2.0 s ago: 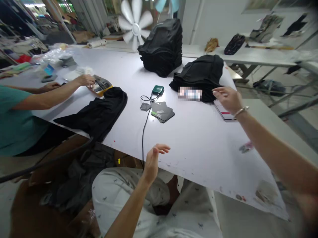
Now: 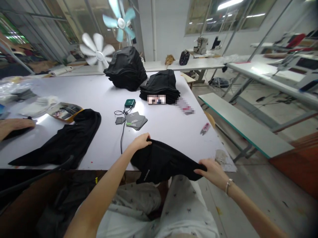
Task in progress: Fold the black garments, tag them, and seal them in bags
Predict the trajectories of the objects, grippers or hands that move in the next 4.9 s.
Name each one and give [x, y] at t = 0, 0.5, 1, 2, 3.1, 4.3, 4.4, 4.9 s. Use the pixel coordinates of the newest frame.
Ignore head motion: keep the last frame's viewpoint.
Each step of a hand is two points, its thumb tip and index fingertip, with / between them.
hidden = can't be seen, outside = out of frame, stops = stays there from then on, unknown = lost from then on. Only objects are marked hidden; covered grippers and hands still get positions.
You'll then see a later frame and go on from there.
black fabric balaclava: [164, 162] [161, 131] [160, 144] [159, 145] [161, 150] stops
left hand: [151, 143]/[151, 140] [123, 112]/[121, 112] [131, 158]/[135, 152] [127, 136]/[128, 138] [132, 147]/[128, 138] [125, 121]/[123, 122] [122, 120]/[120, 121] [135, 130]/[133, 128]
right hand: [196, 169]/[199, 167] [179, 104]/[181, 105] [189, 164]/[192, 165] [135, 164]/[132, 156] [136, 173]/[131, 162] [133, 172]/[128, 158] stops

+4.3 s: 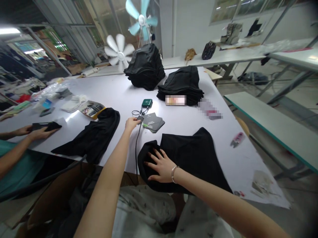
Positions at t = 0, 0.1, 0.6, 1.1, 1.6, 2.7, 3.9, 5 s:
black fabric balaclava: [184, 159] [184, 158] [182, 159] [177, 165] [182, 161] [182, 165] [186, 157] [185, 153]
left hand: [142, 122]/[140, 123] [139, 121]/[137, 121] [152, 133]/[149, 131] [167, 142]/[169, 135] [175, 133]/[171, 131] [188, 145]/[182, 135] [183, 164]/[184, 151] [146, 163]/[142, 171]
right hand: [149, 180]/[145, 162] [149, 179]/[145, 162] [150, 179]/[146, 162] [175, 153]/[173, 144] [202, 128]/[204, 129] [187, 143]/[187, 134] [193, 161]/[191, 148] [160, 171]/[154, 159]

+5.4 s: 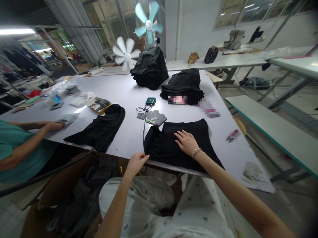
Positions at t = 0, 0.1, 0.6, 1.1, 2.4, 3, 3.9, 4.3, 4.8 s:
black fabric balaclava: [179, 145] [181, 145] [185, 144] [184, 146] [186, 144] [185, 143] [184, 150] [184, 155] [186, 144]
left hand: [149, 155]/[146, 162] [149, 154]/[146, 162] [143, 142]/[142, 148] [144, 141]/[142, 147] [158, 130]/[156, 129] [154, 127]/[153, 128] [156, 171]/[161, 153] [146, 163]/[158, 154] [154, 148]/[150, 151]
right hand: [176, 140]/[173, 133] [169, 142]/[166, 137] [156, 155]/[151, 147] [150, 158]/[147, 148] [151, 148]/[153, 138] [151, 150]/[154, 137] [211, 173]/[203, 154] [227, 184]/[213, 170] [219, 152]/[216, 151]

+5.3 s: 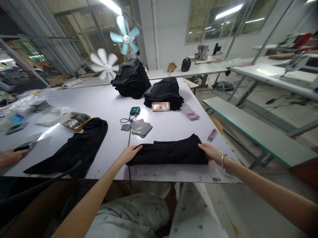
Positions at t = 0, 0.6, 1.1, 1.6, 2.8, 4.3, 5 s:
black fabric balaclava: [169, 153] [171, 156] [171, 154] [171, 156] stops
left hand: [142, 146]/[139, 154] [158, 148]/[155, 149] [160, 143]/[158, 144] [163, 144]/[158, 148] [154, 148]/[156, 145] [163, 149]/[164, 144] [165, 148]/[163, 145]
right hand: [197, 145]/[200, 151] [192, 138]/[194, 136] [195, 136]/[196, 135] [191, 137]/[195, 137] [198, 142]/[198, 142] [190, 140]/[191, 135] [190, 139]/[192, 134]

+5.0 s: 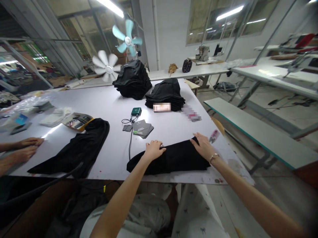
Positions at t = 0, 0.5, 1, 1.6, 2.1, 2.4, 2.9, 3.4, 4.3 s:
black fabric balaclava: [173, 158] [172, 157] [170, 155] [174, 150] [170, 150] [171, 151] [173, 152] [173, 157] [173, 156]
left hand: [167, 149]/[164, 146] [161, 147]/[159, 148] [172, 157]/[169, 149] [157, 193]/[163, 185] [169, 204]/[170, 170] [172, 189]/[173, 161] [167, 184]/[176, 172] [172, 164]/[171, 163] [166, 164]/[165, 161]
right hand: [191, 140]/[193, 135] [192, 133]/[193, 133] [179, 155]/[174, 147] [168, 175]/[160, 168] [189, 183]/[171, 178] [185, 187]/[175, 184] [185, 184]/[176, 181] [184, 167]/[182, 163] [185, 164]/[186, 156]

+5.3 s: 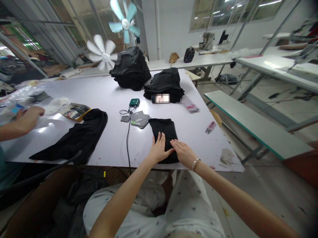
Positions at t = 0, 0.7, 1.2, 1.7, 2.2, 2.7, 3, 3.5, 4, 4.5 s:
black fabric balaclava: [164, 139] [165, 140] [172, 156] [169, 142] [166, 152] [162, 149] stops
left hand: [174, 149]/[165, 133] [175, 171]/[171, 145] [160, 176]/[174, 163] [165, 140]/[163, 136] [163, 138]/[163, 137] [143, 142]/[144, 144] [151, 144]/[148, 144] [151, 141]/[146, 139] [152, 138]/[150, 138] [153, 142]/[151, 137]
right hand: [178, 150]/[170, 142] [172, 144]/[168, 137] [191, 176]/[177, 160] [177, 143]/[181, 134] [175, 143]/[176, 143] [163, 141]/[169, 142] [164, 138]/[167, 139] [164, 136]/[167, 128] [164, 130]/[164, 131] [164, 131]/[164, 130]

